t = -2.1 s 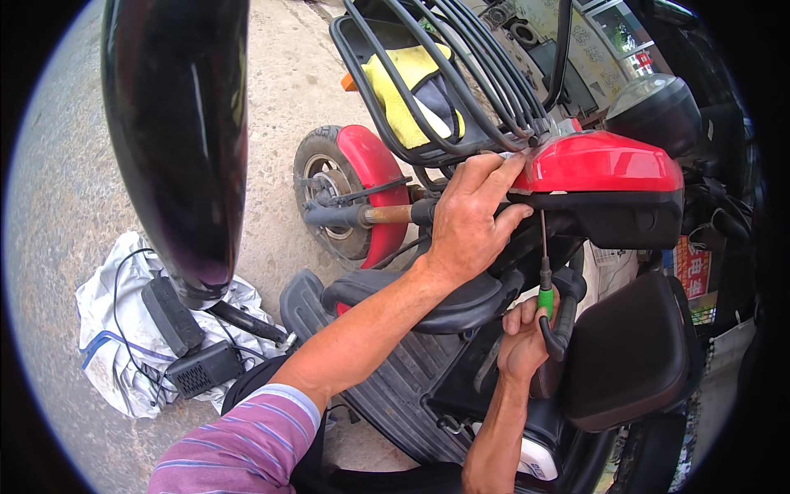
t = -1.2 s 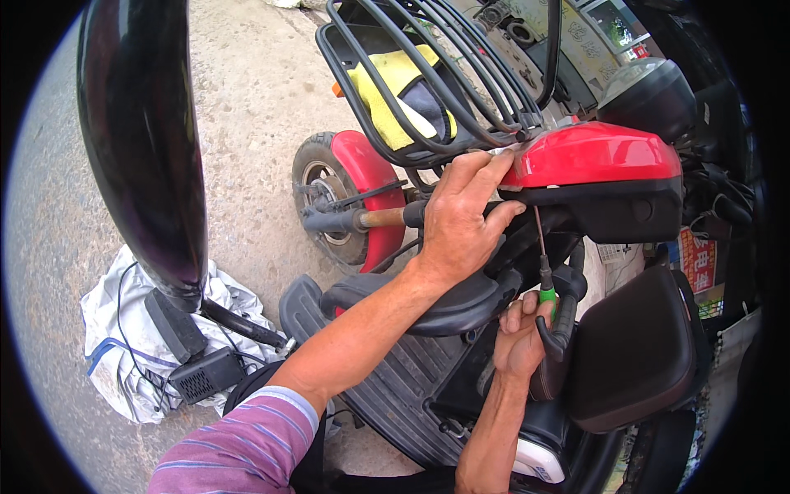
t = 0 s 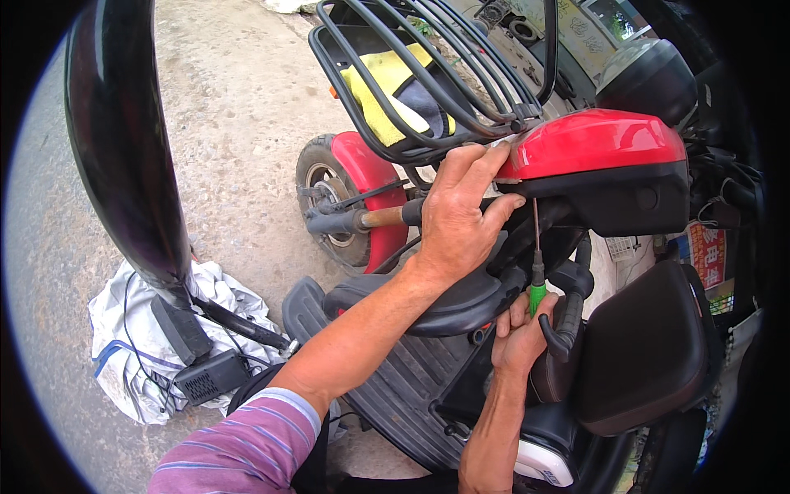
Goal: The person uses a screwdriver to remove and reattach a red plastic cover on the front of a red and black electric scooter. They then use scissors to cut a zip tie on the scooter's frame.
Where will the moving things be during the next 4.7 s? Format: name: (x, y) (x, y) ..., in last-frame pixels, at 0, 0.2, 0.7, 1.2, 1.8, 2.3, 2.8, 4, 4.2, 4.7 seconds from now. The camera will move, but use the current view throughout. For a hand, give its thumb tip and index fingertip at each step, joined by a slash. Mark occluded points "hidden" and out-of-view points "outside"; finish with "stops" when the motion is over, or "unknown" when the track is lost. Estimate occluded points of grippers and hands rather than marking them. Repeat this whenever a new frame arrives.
left hand: (514, 205)/(503, 148) (512, 204)/(500, 148) (510, 203)/(501, 147) (508, 203)/(499, 148) (509, 202)/(501, 147) (509, 202)/(502, 146) (506, 201)/(501, 147) (503, 197)/(498, 143) (501, 198)/(497, 143) (507, 194)/(512, 134)
right hand: (558, 294)/(527, 293) (564, 295)/(533, 294) (558, 297)/(536, 296) (560, 292)/(533, 294) (548, 296)/(522, 296) (561, 299)/(530, 303) (548, 295)/(521, 302) (548, 296)/(514, 304) (556, 292)/(530, 295) (547, 294)/(518, 303)

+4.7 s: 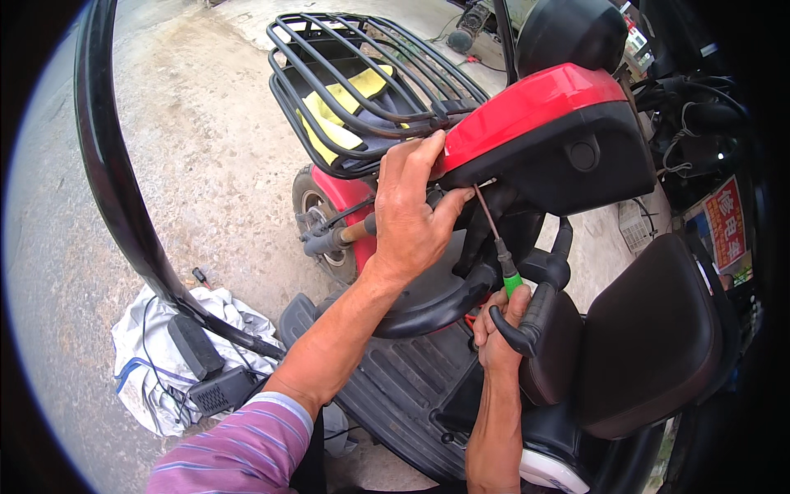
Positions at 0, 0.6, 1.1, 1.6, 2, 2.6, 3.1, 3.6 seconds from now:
green-handled screwdriver: (506, 259) (507, 257) (506, 259) (505, 259) (501, 260) (508, 257) (503, 257) (489, 279)
right hand: (522, 288)/(497, 302) (531, 282)/(500, 300) (519, 288)/(507, 289) (519, 290)/(505, 280) (527, 285)/(492, 306) (517, 287)/(511, 276) (524, 282)/(497, 286) (512, 313)/(491, 312)

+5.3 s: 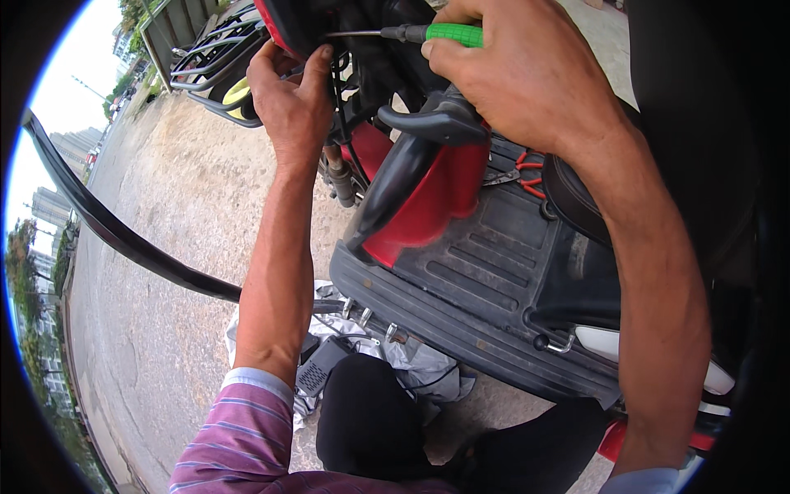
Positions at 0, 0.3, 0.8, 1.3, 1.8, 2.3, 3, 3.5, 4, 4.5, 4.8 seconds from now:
green-handled screwdriver: (413, 33) (407, 31) (408, 31) (407, 31) (407, 32) (407, 32) (400, 32) (385, 28) (370, 31) (380, 34) (396, 32)
right hand: (441, 85)/(456, 84) (436, 82)/(455, 81) (438, 81)/(451, 76) (436, 82)/(451, 73) (446, 80)/(454, 79) (449, 75)/(457, 78) (448, 78)/(454, 74) (414, 71)/(433, 73) (409, 86)/(411, 74) (400, 63)/(419, 61) (376, 28)/(411, 41)

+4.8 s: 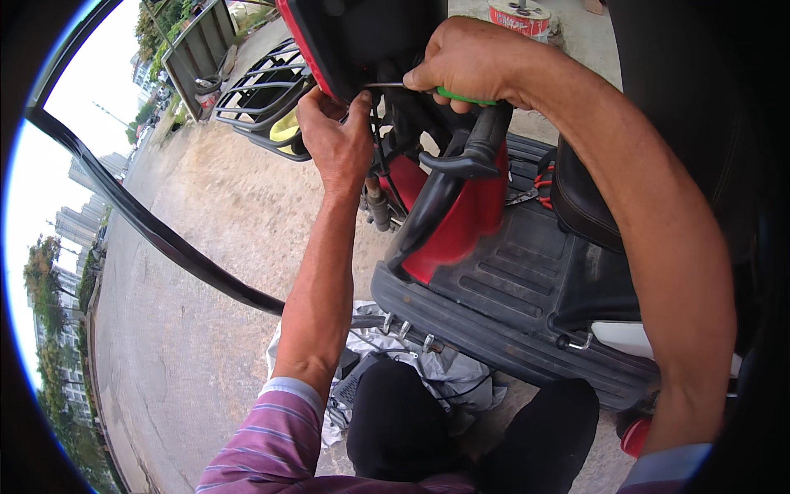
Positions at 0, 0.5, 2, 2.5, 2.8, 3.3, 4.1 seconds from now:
green-handled screwdriver: (426, 88) (430, 90) (460, 83) (460, 80) (462, 81) (455, 78) (445, 91)
left hand: (365, 95)/(332, 90) (374, 97)/(339, 88) (383, 109)/(355, 107) (387, 106)/(358, 106) (391, 104)/(340, 99) (384, 96)/(334, 82) (383, 96)/(337, 84)
right hand: (410, 86)/(437, 93) (430, 83)/(436, 95) (450, 86)/(466, 85) (453, 76)/(466, 91) (456, 92)/(469, 88) (447, 84)/(464, 92) (437, 94)/(452, 95)

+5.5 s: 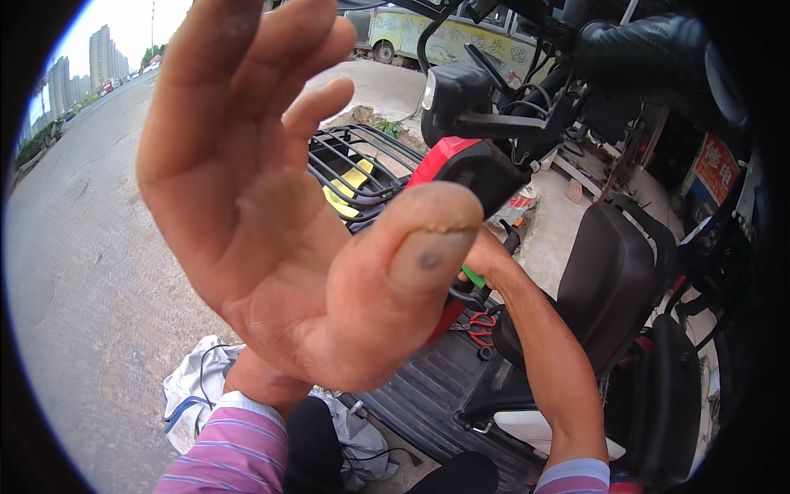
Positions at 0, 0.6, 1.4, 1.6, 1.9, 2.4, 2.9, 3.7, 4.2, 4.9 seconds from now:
green-handled screwdriver: (467, 272) (418, 255) (396, 245) (399, 244) (411, 240) (415, 243) (413, 242) (412, 248) (412, 247) (415, 242)
right hand: (431, 241)/(434, 251) (403, 240)/(408, 252) (394, 253)/(394, 249) (384, 248)/(382, 241) (404, 225)/(396, 231) (425, 262)/(434, 247) (424, 258)/(426, 254) (409, 269)/(420, 256) (408, 264)/(416, 260) (413, 254)/(410, 261)

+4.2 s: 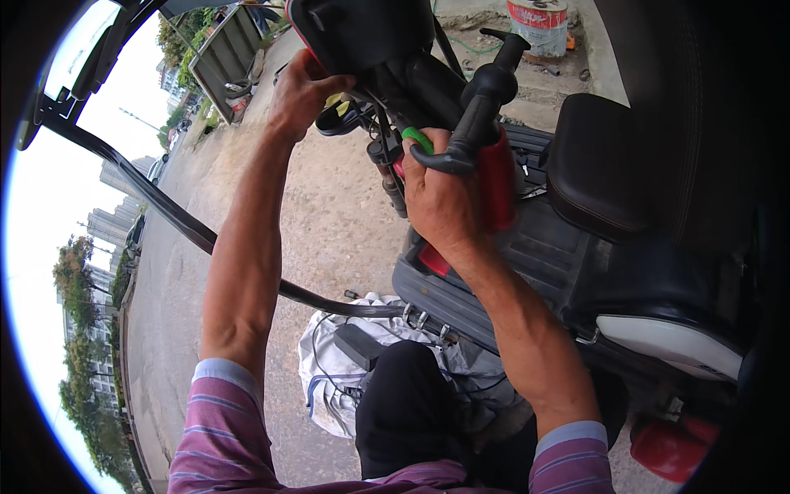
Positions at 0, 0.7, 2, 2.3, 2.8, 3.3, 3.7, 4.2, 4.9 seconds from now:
right hand: (406, 148)/(418, 138) (416, 132)/(421, 141) (411, 131)/(430, 137) (411, 125)/(424, 122) (405, 129)/(421, 124) (403, 131)/(421, 129) (407, 135)/(420, 123) (410, 126)/(421, 117) (408, 127)/(421, 119)

